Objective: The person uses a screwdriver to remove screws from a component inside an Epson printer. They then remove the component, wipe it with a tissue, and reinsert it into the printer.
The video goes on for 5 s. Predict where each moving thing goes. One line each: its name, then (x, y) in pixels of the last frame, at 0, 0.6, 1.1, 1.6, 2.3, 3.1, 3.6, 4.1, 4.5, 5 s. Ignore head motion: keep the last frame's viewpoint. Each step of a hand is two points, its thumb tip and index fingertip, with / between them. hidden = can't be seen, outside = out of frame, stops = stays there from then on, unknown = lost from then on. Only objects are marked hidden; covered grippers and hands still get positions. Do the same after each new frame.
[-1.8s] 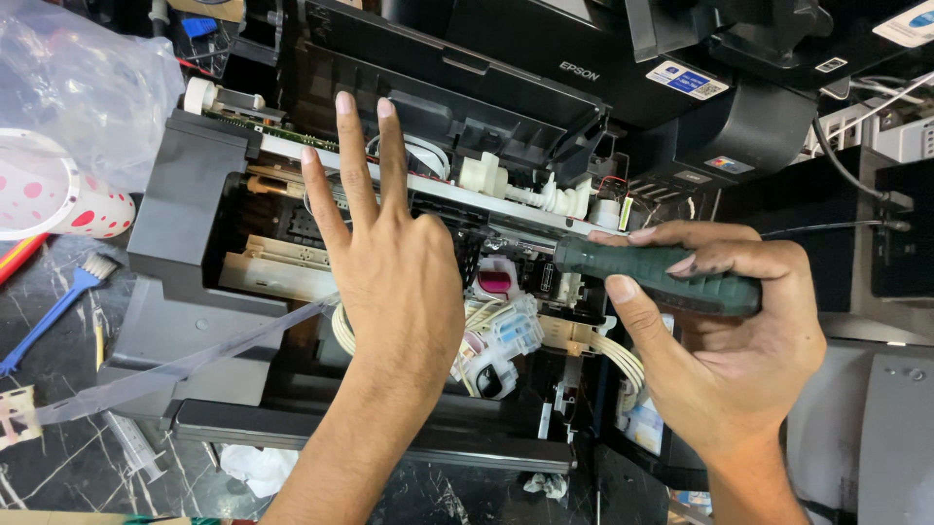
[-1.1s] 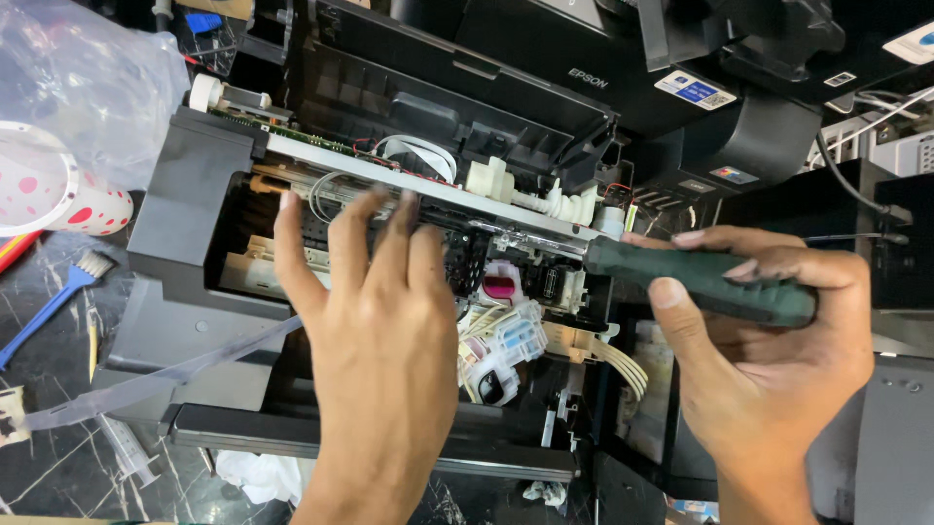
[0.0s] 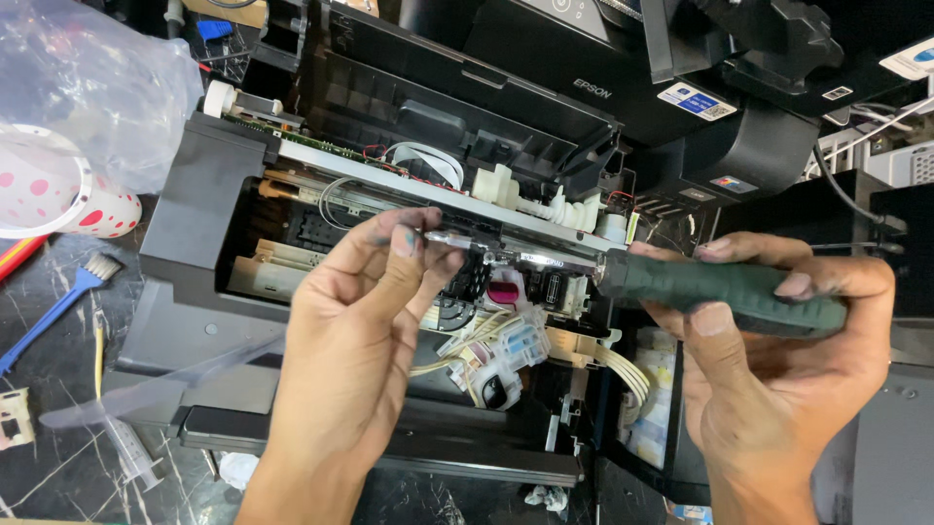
green-handled screwdriver: (671, 283) (657, 283) (671, 288) (684, 297) (622, 261) (559, 253) (614, 254) (628, 290) (571, 289) (554, 263)
left hand: (409, 237)/(428, 226) (424, 238)/(437, 222) (453, 269)/(435, 236) (410, 264)/(458, 276) (430, 240)/(442, 219) (403, 282)/(425, 186) (437, 229)/(415, 192) (446, 285)/(403, 238) (481, 294)/(409, 255) (473, 292)/(422, 269)
right hand: (712, 299)/(791, 289) (705, 306)/(780, 305) (729, 316)/(790, 306) (735, 322)/(820, 310) (601, 287)/(683, 269) (539, 285)/(583, 284) (599, 289)/(656, 285) (620, 324)/(696, 300) (570, 315)/(640, 312) (571, 296)/(619, 284)

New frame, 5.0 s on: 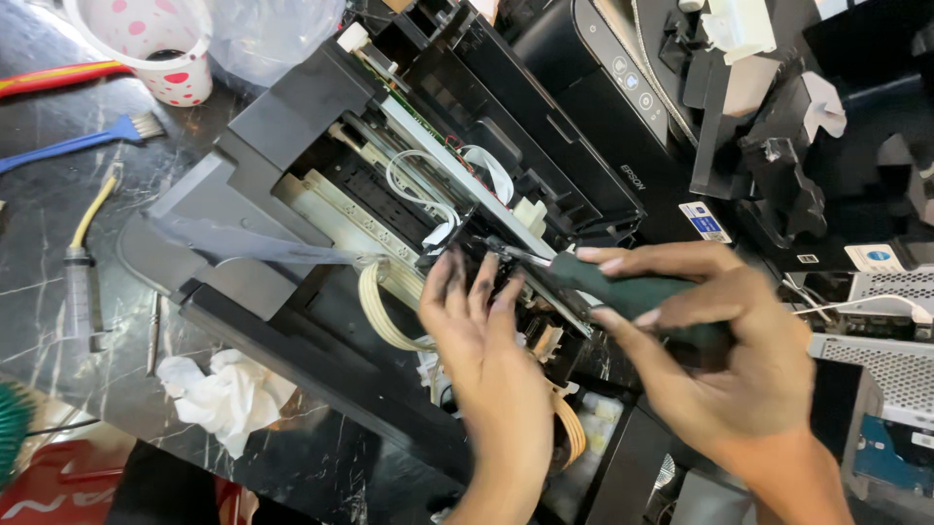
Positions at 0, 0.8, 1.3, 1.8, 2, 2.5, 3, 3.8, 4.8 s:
green-handled screwdriver: (606, 289) (646, 283) (646, 288) (648, 292) (648, 293) (655, 298) (663, 301) (668, 299) (674, 301)
left hand: (495, 297)/(453, 261) (459, 258)/(444, 284) (451, 267)/(448, 269) (460, 259)/(455, 268) (456, 268)/(454, 268) (453, 245)/(449, 254) (460, 254)/(433, 285) (462, 252)/(449, 270) (482, 268)/(449, 284)
right hand: (605, 322)/(659, 322) (640, 310)/(709, 304) (639, 310)/(710, 309) (645, 314)/(712, 313) (646, 316)/(718, 316) (652, 324)/(722, 321) (655, 323)/(727, 323) (657, 323)/(727, 324) (664, 322)/(728, 325)

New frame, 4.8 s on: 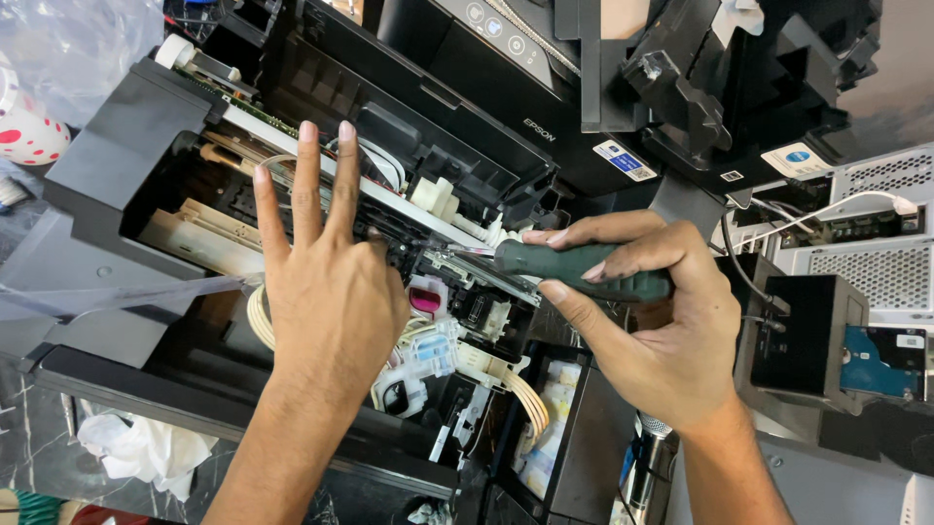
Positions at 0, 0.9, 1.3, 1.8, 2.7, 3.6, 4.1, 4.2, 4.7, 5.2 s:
green-handled screwdriver: (558, 264) (582, 273) (610, 264) (605, 267) (616, 291) (637, 293) (622, 306) (618, 313) (606, 324) (589, 318)
left hand: (396, 265)/(369, 288) (381, 239)/(362, 238) (378, 251)/(392, 238) (382, 251)/(396, 239) (400, 272)/(404, 253) (393, 287)/(361, 253) (413, 271)/(418, 254) (412, 272)/(427, 248) (394, 269)/(404, 256) (395, 289)/(408, 254)
right hand: (555, 288)/(612, 279) (583, 297)/(650, 285) (647, 284)/(717, 274) (642, 278)/(709, 271) (658, 315)/(726, 308) (684, 317)/(757, 306) (657, 339)/(754, 332) (649, 339)/(748, 341) (632, 352)/(735, 357) (608, 340)/(699, 355)

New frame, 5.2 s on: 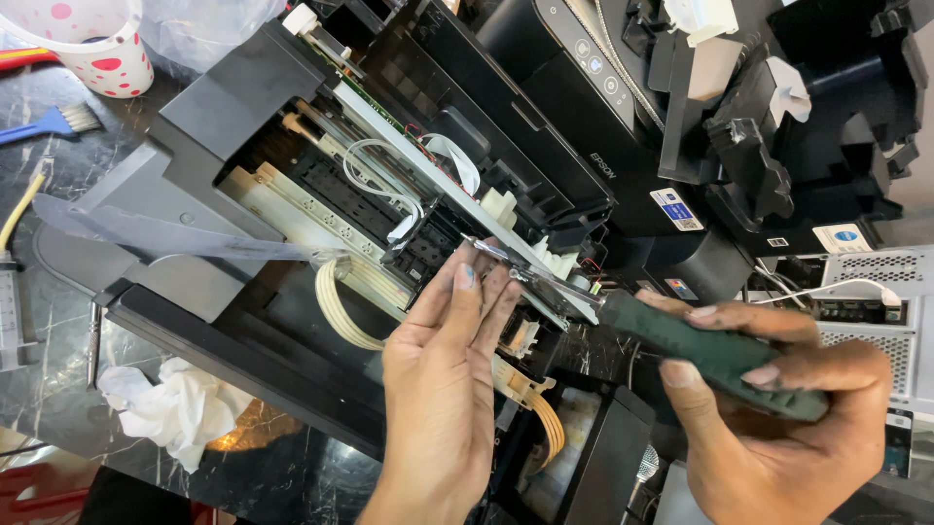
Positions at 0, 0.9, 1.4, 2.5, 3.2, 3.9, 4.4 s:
green-handled screwdriver: (664, 334) (590, 269) (553, 257) (535, 231) (538, 214) (537, 203) (527, 206)
left hand: (466, 277)/(468, 248) (490, 299)/(447, 234) (498, 293)/(438, 238) (497, 285)/(439, 242) (500, 283)/(443, 237) (501, 283)/(440, 239) (500, 286)/(433, 238)
right hand: (680, 357)/(774, 380) (587, 288)/(655, 285) (549, 280)/(599, 273) (533, 258)/(583, 250) (551, 242)/(579, 224) (546, 237)/(571, 202) (510, 239)/(553, 188)

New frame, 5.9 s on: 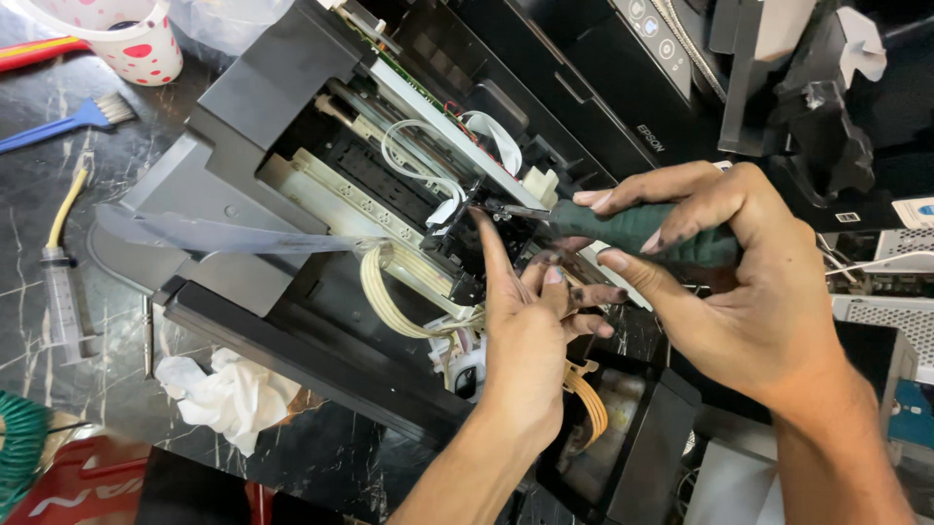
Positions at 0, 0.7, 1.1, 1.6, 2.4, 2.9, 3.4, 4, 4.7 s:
green-handled screwdriver: (613, 229) (601, 195) (600, 187) (595, 184) (594, 184) (586, 179) (616, 212) (627, 220) (596, 204)
right hand: (613, 257)/(670, 237) (608, 221)/(656, 192) (600, 215)/(646, 177) (589, 212)/(636, 180) (593, 214)/(635, 179) (584, 214)/(626, 169) (616, 237)/(670, 205) (625, 242)/(693, 211) (597, 226)/(653, 188)

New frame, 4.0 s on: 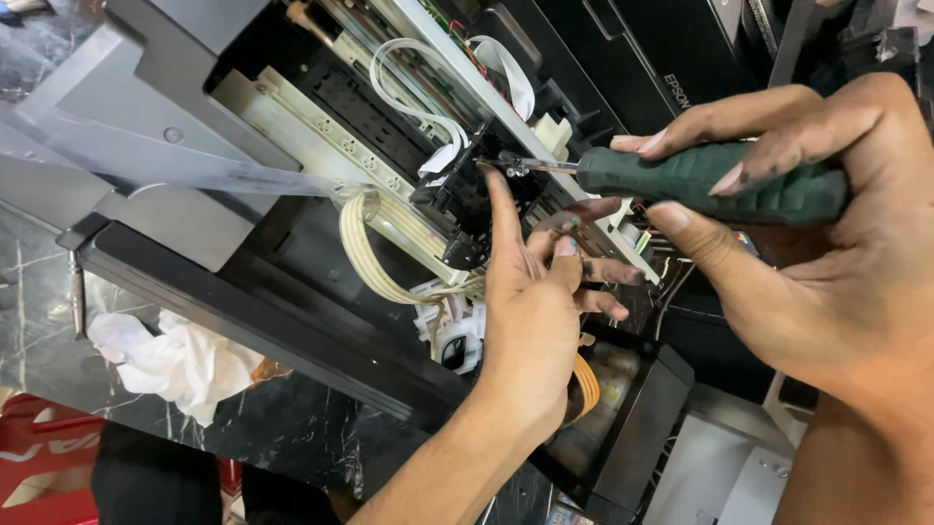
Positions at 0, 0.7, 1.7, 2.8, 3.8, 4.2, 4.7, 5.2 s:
green-handled screwdriver: (668, 178) (634, 156) (624, 116) (609, 163) (609, 158) (612, 165) (620, 148) (601, 168)
left hand: (567, 240)/(484, 174) (563, 229)/(471, 155) (555, 229)/(470, 165) (549, 234)/(458, 165) (552, 232)/(459, 171) (554, 233)/(459, 163) (556, 233)/(464, 161) (580, 238)/(480, 173)
right hand: (660, 205)/(758, 169) (629, 183)/(712, 137) (557, 127)/(679, 59) (538, 168)/(629, 122) (527, 156)/(633, 125) (533, 150)/(627, 126) (561, 134)/(652, 111) (543, 149)/(614, 121)

